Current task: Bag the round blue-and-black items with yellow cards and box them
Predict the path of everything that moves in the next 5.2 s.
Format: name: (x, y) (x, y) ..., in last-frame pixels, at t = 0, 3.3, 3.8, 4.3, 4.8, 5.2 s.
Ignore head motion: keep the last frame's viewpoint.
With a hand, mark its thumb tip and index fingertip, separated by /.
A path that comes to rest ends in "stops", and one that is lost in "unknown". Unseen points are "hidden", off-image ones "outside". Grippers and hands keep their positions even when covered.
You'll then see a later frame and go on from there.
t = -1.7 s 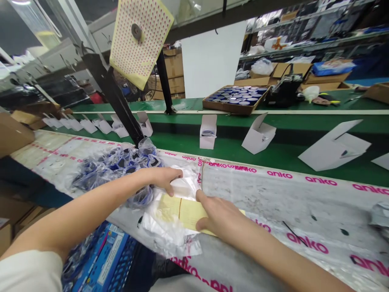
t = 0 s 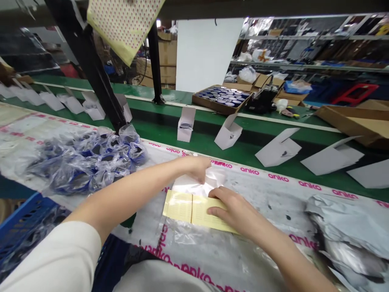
stack of yellow cards with rubber band: (204, 212) (205, 214) (203, 195) stops
stack of clear plastic bags: (196, 199) (200, 192) (197, 185) stops
bagged round blue-and-black item: hidden (128, 152) (152, 148) (232, 108) (200, 123) (194, 127)
small white box: (229, 132) (229, 132) (229, 132) (207, 125) (198, 129) (196, 130)
right hand: (211, 206)/(209, 199) (159, 192)/(152, 193) (151, 160)/(149, 143) (227, 111)/(237, 101) (198, 129)/(200, 121) (194, 131)/(196, 129)

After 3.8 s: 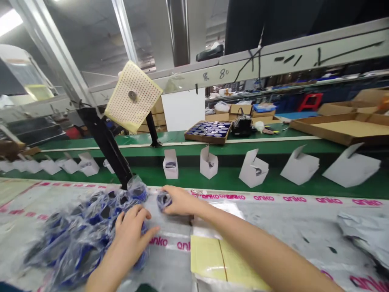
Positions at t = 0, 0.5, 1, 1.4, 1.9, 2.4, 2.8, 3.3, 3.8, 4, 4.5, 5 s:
stack of yellow cards with rubber band: (234, 264) (234, 264) (234, 264) (234, 264) (234, 264) (234, 264) (248, 267) (218, 236) (214, 235) (210, 234) (218, 234) (218, 234)
stack of clear plastic bags: (220, 239) (220, 239) (220, 239) (220, 239) (220, 239) (220, 239) (220, 239) (211, 234) (206, 231) (206, 227) (205, 220) (205, 220)
bagged round blue-and-black item: (164, 200) (225, 148) (202, 163) (197, 167) (195, 167) (194, 166) (191, 167) (187, 169) stops
small white box: (208, 165) (208, 163) (201, 168) (199, 169) (196, 168) (195, 166) (190, 168) stops
bagged round blue-and-black item: hidden hidden hidden hidden hidden hidden hidden hidden (131, 250) (131, 250) (120, 260) (216, 166)
left hand: (154, 226)/(151, 224) (214, 171)/(202, 159) (203, 178)/(202, 164) (200, 179)/(199, 166) (196, 178)/(196, 165) (197, 165)/(193, 159) (205, 156)/(200, 152) (207, 211)/(215, 203) (202, 257)/(205, 254) (199, 271)/(201, 265) (115, 262)/(112, 251) unknown
right hand: (165, 213)/(159, 193) (221, 150)/(226, 140) (201, 168)/(200, 161) (198, 170)/(199, 168) (198, 172)/(196, 169) (204, 177)/(196, 166) outside/(255, 243) (239, 257)/(224, 223) (224, 251)/(221, 252) (214, 247)/(214, 249) (121, 279)/(128, 248) (212, 172)/(214, 161)

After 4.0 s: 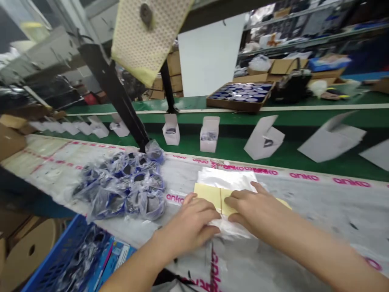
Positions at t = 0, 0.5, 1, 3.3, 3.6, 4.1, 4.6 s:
stack of yellow cards with rubber band: (231, 201) (240, 205) stops
bagged round blue-and-black item: (149, 204) (141, 210) (256, 129) (223, 138) (224, 137) (225, 137) hidden
small white box: (264, 140) (264, 140) (264, 140) (223, 137) (224, 136) (224, 135) hidden
bagged round blue-and-black item: hidden hidden hidden hidden hidden (164, 168) (228, 149)
left hand: (216, 230)/(219, 226) (136, 211)/(133, 202) unknown
right hand: (231, 212)/(231, 214) (143, 223)/(146, 201) (249, 137)/(252, 123) (143, 203)/(147, 176) unknown

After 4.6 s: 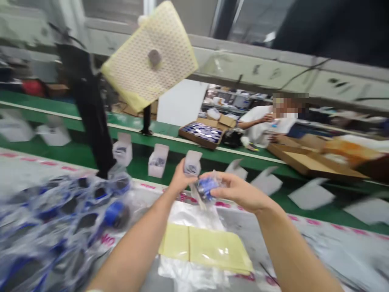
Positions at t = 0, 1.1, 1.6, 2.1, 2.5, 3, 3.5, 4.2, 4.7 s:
small white box: hidden (224, 175) (220, 173) (217, 173) (211, 171) (207, 164) stops
bagged round blue-and-black item: (207, 187) (227, 173) (222, 177) (217, 177) (207, 174) (207, 166) stops
bagged round blue-and-black item: (116, 216) (116, 216) (116, 216) (116, 216) (116, 216) (117, 214) (197, 183) (223, 173) (214, 186)
right hand: (210, 189)/(201, 178) (222, 179)/(224, 171) (215, 185)/(217, 173) (210, 184)/(213, 172) (205, 176)/(206, 168) (116, 231)/(117, 208) (191, 192)/(192, 174) (223, 175)/(226, 166) (212, 190)/(211, 180)

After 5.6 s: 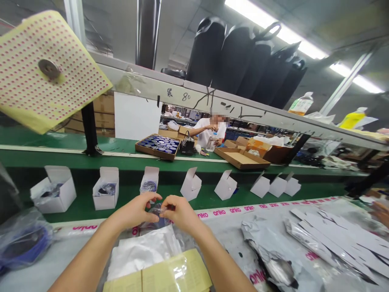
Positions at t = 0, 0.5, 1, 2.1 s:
bagged round blue-and-black item: (158, 211) (154, 221) (158, 219) (179, 189)
left hand: (157, 218)/(161, 206) (156, 216)/(156, 216) (145, 233)/(151, 215) (160, 200)/(161, 194)
right hand: (161, 217)/(161, 214) (162, 239)/(159, 207) (159, 236)/(154, 207) (172, 194)/(175, 183)

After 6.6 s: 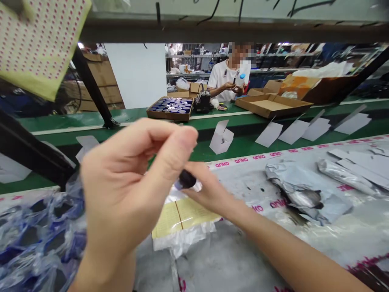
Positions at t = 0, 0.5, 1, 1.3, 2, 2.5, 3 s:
stack of yellow cards with rubber band: (185, 215) (195, 212) (196, 211) (197, 212) (208, 203) (205, 204) (204, 205)
round blue-and-black item: (187, 178) (178, 184) (179, 185) (178, 187) (182, 183) stops
right hand: (185, 182)/(179, 165) (207, 191)/(202, 179) (209, 193)/(204, 180) (220, 196)/(214, 188) (229, 194)/(223, 180) (221, 190)/(213, 187) (218, 191)/(217, 195)

